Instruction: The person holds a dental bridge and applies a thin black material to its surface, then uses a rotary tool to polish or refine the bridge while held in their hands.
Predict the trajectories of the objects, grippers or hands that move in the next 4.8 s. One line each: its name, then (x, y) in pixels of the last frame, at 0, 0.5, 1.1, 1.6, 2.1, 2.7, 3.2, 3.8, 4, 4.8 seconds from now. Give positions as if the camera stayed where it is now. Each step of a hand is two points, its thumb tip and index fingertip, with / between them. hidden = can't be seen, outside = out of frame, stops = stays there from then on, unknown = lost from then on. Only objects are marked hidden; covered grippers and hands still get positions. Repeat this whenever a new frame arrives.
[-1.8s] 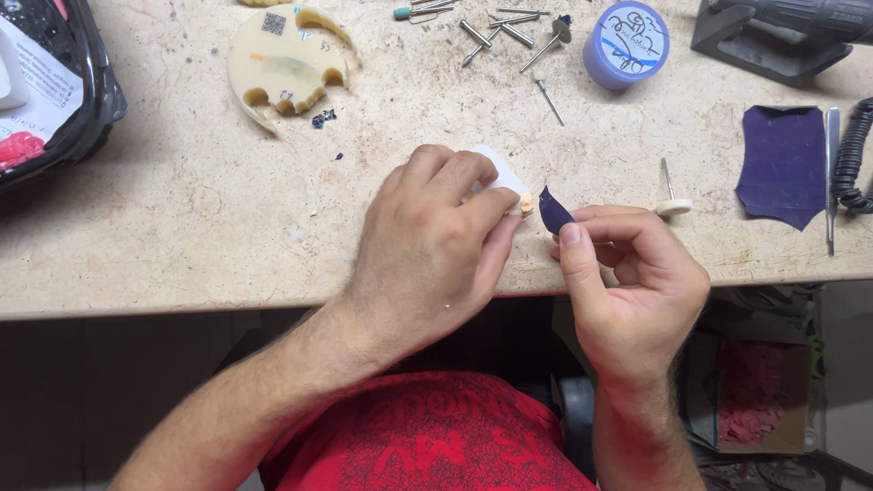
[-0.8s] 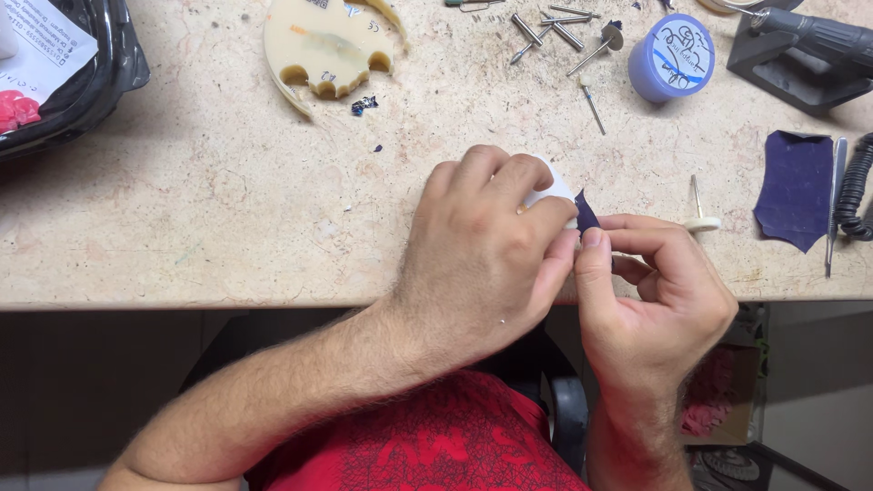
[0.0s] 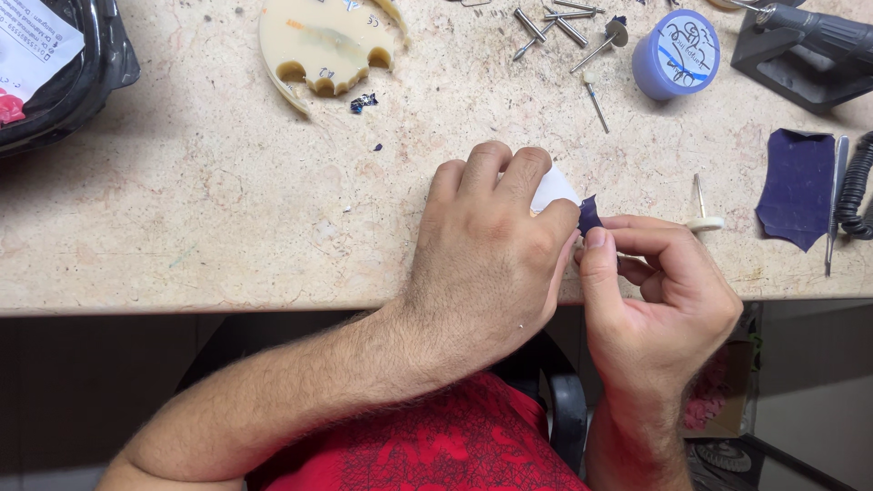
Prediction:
dental model with white base: (552, 196) (545, 200) (543, 194) (545, 192) (543, 191) (534, 191) (534, 191) (534, 189) (534, 190) (546, 217)
small piece of dark articulating paper: (589, 215) (586, 222) (584, 217) (584, 215) (589, 226) (552, 288) (545, 218) (550, 219) (545, 213) (542, 238)
left hand: (569, 245)/(557, 219) (561, 258)/(569, 224) (552, 268)/(560, 226) (561, 273)/(554, 241) (552, 266)/(559, 227) (530, 310)/(571, 255) (510, 245)/(509, 226) (509, 240)/(507, 222) (508, 238)/(507, 221) (510, 257)/(499, 243)
right hand: (595, 231)/(607, 231) (599, 243)/(610, 231) (592, 237)/(602, 229) (589, 231)/(600, 236) (597, 236)/(606, 237) (582, 296)/(596, 276) (550, 235)/(564, 194) (556, 231)/(558, 210) (563, 225)/(568, 209) (571, 273)/(600, 258)

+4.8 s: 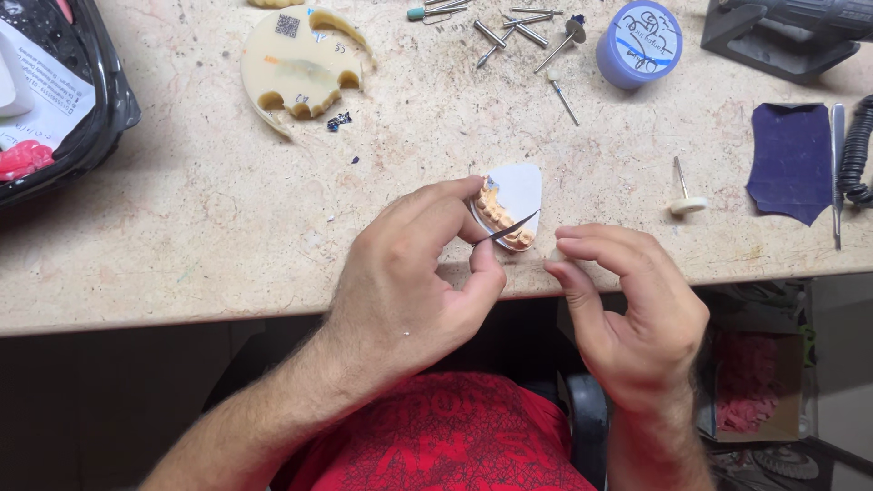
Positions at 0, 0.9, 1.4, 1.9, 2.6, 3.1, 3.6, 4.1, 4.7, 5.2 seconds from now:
dental model with white base: (509, 206) (509, 213) (509, 213) (509, 213) (509, 213) (509, 213) (458, 223) stops
small piece of dark articulating paper: (513, 228) (515, 203) (398, 135) (369, 155) (392, 148) (422, 155) (470, 253) (464, 245) stops
small tooth-colored dental bridge: (555, 255) (554, 228) (553, 222) (551, 213) (548, 211) (547, 211) (511, 257) (473, 259) (468, 254) (466, 258)
left hand: (485, 248)/(473, 235) (483, 226)/(469, 212) (377, 179)/(362, 169) (348, 190)/(331, 179) (367, 186)/(347, 175) (391, 194)/(373, 192) (447, 279)/(431, 268) (445, 271)/(430, 258) stops
right hand: (553, 261)/(576, 242) (561, 236)/(563, 222) (495, 274)/(564, 165) outside/(692, 306) (482, 287)/(550, 158) (544, 228)/(561, 200) (514, 265)/(530, 241) (473, 274)/(488, 248) (470, 275)/(482, 240) (477, 280)/(478, 250)

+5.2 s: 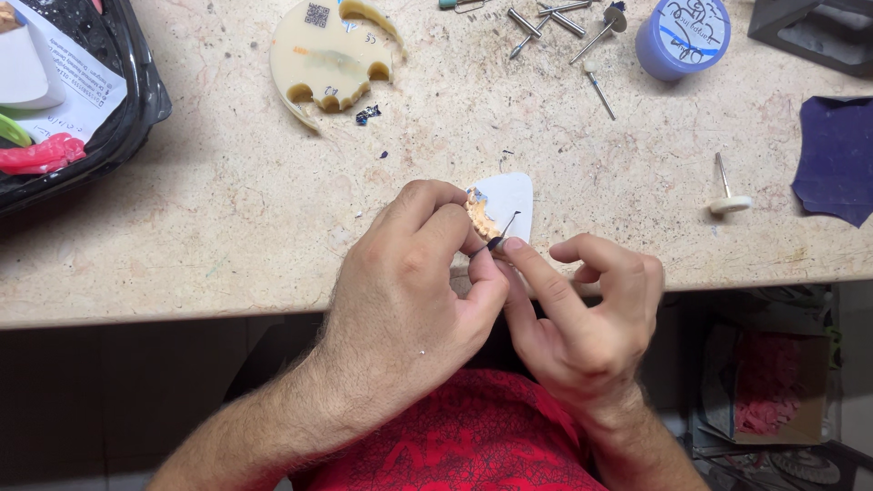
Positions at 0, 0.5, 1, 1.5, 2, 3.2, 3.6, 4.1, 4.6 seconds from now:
dental model with white base: (499, 213) (501, 213) (500, 213) (499, 215) (501, 214) (492, 193) (492, 193) (496, 191) (501, 239)
small piece of dark articulating paper: (502, 236) (502, 236) (494, 244) (500, 244) (503, 243) (408, 183) (407, 189) hidden hidden
small tooth-colored dental bridge: (501, 251) hidden hidden hidden hidden hidden (502, 218) (516, 210) (588, 234)
left hand: (480, 259)/(468, 247) (483, 262)/(470, 249) (492, 270)/(479, 239) (488, 266)/(477, 248) (488, 267)/(477, 245) (394, 205)/(367, 197) (464, 225)/(458, 184) (483, 237)/(490, 194) (534, 220)/(558, 190)
right hand: (511, 273)/(514, 243) (514, 269)/(508, 248) (527, 277)/(512, 248) (524, 281)/(508, 248) (513, 275)/(510, 249) (519, 243)/(521, 212) (513, 236)/(521, 211) (529, 225)/(536, 202) (597, 244)/(581, 225)

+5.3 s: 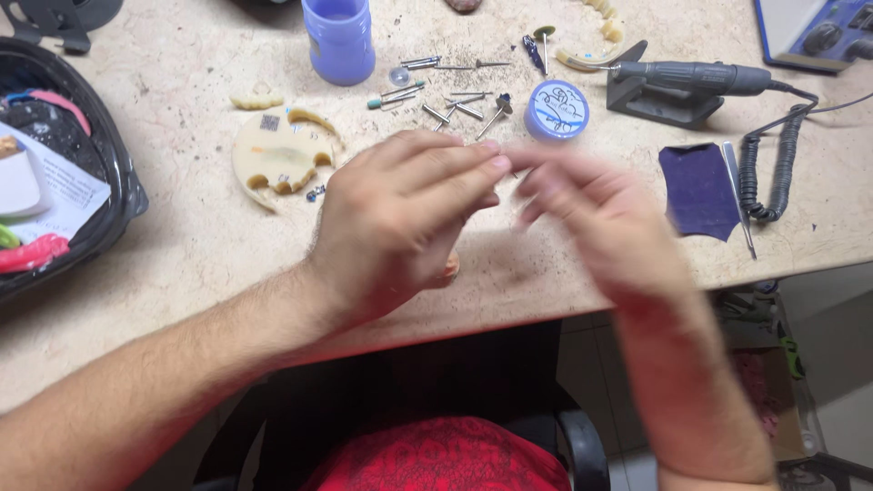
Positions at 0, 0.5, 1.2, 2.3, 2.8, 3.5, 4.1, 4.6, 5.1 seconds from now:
small tooth-colored dental bridge: (471, 196) (446, 153) (454, 173) (464, 177) (465, 176) (463, 166) (470, 160) (459, 140) (476, 165)
gray corded rotary tool: (700, 76) (701, 17) (522, 182) (516, 189) (517, 195) (521, 193) (550, 158) (562, 161) (528, 183)
left hand: (476, 208)/(499, 165) (447, 170)/(466, 132) (448, 182)/(467, 150) (458, 187)/(478, 157) (459, 187)/(477, 156) (459, 177)/(472, 143) (463, 164)/(456, 109) (448, 163)/(462, 121) (464, 179)/(476, 148)
right hand: (548, 171)/(528, 147) (637, 87)/(646, 34) (471, 229)/(524, 191) (478, 229)/(514, 193) (481, 232)/(517, 200) (485, 224)/(518, 194) (494, 178)/(485, 168) (498, 195)/(505, 163) (485, 226)/(527, 192)

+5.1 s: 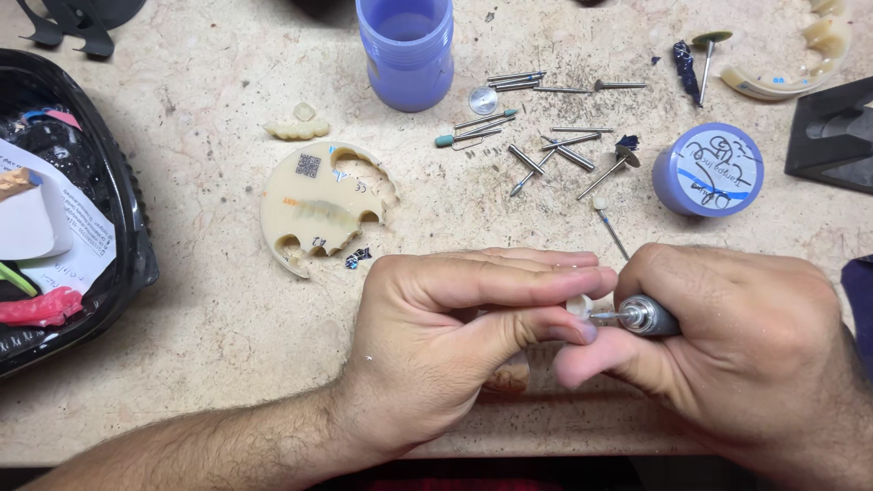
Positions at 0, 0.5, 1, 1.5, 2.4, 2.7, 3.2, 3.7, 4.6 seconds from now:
dental model with white base: (507, 374) (507, 374) (507, 374) (507, 374) (507, 374) (507, 374) (507, 374) (455, 344) (487, 253)
small tooth-colored dental bridge: (580, 307) (580, 302) (583, 306) (584, 306) (580, 298) (585, 296) (577, 266) (562, 272) (543, 281)
gray corded rotary tool: (652, 316) (647, 313) (648, 320) (649, 315) (646, 306) (655, 311) (694, 315) (710, 446) (640, 323)
left hand: (558, 322)/(584, 283) (561, 317)/(585, 282) (562, 318)/(588, 289) (566, 323)/(590, 287) (560, 318)/(580, 276) (565, 312)/(580, 285) (542, 286)/(556, 260) (468, 405)/(472, 272) (519, 314)/(480, 194)
right hand: (578, 369)/(645, 318) (572, 361)/(628, 312) (575, 361)/(623, 317) (571, 364)/(611, 304) (574, 349)/(626, 315) (588, 347)/(641, 312) (567, 269)/(572, 235) outside (548, 289)/(541, 251)

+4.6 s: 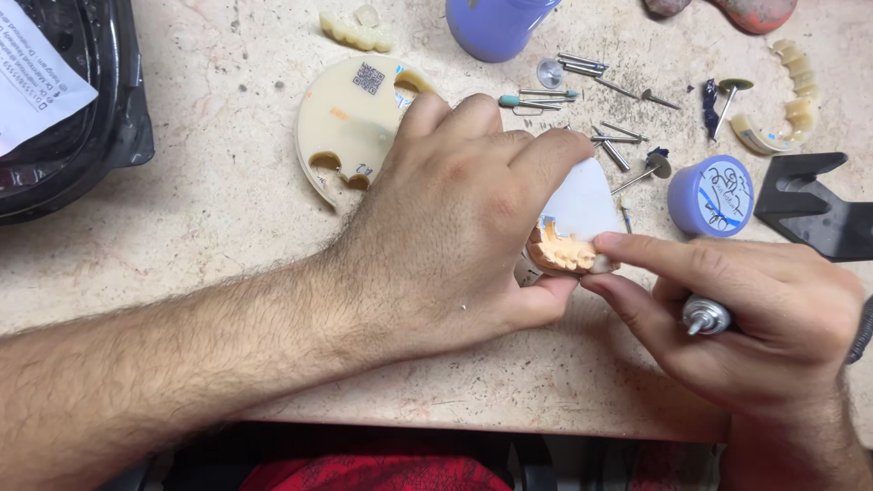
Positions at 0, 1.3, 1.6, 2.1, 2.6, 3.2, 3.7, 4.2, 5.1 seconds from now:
dental model with white base: (573, 222) (606, 311) (584, 271) (588, 305) (603, 308) (620, 322) (590, 256) (594, 297) (602, 295)
small tooth-colored dental bridge: (600, 263) (656, 320) (640, 289) hidden hidden hidden hidden (522, 319) (559, 267)
gray corded rotary tool: (712, 314) (749, 373) (748, 350) (738, 322) (729, 316) (748, 278) (708, 333) (677, 264) (681, 364)
left hand: (572, 294)/(579, 158) (626, 388)/(565, 333) (615, 359)/(563, 229) (612, 343)/(581, 257) (579, 356)/(576, 285) (582, 375)/(572, 311) (615, 335)/(582, 214) (596, 303)/(532, 253) (616, 352)/(541, 228)
right hand: (596, 273)/(614, 232) (618, 350)/(669, 285) (636, 314)/(672, 267) (687, 406)/(635, 304) (686, 413)/(639, 326) (643, 400)/(644, 354) (629, 383)/(630, 263) (577, 397)/(559, 320) (604, 374)/(587, 284)

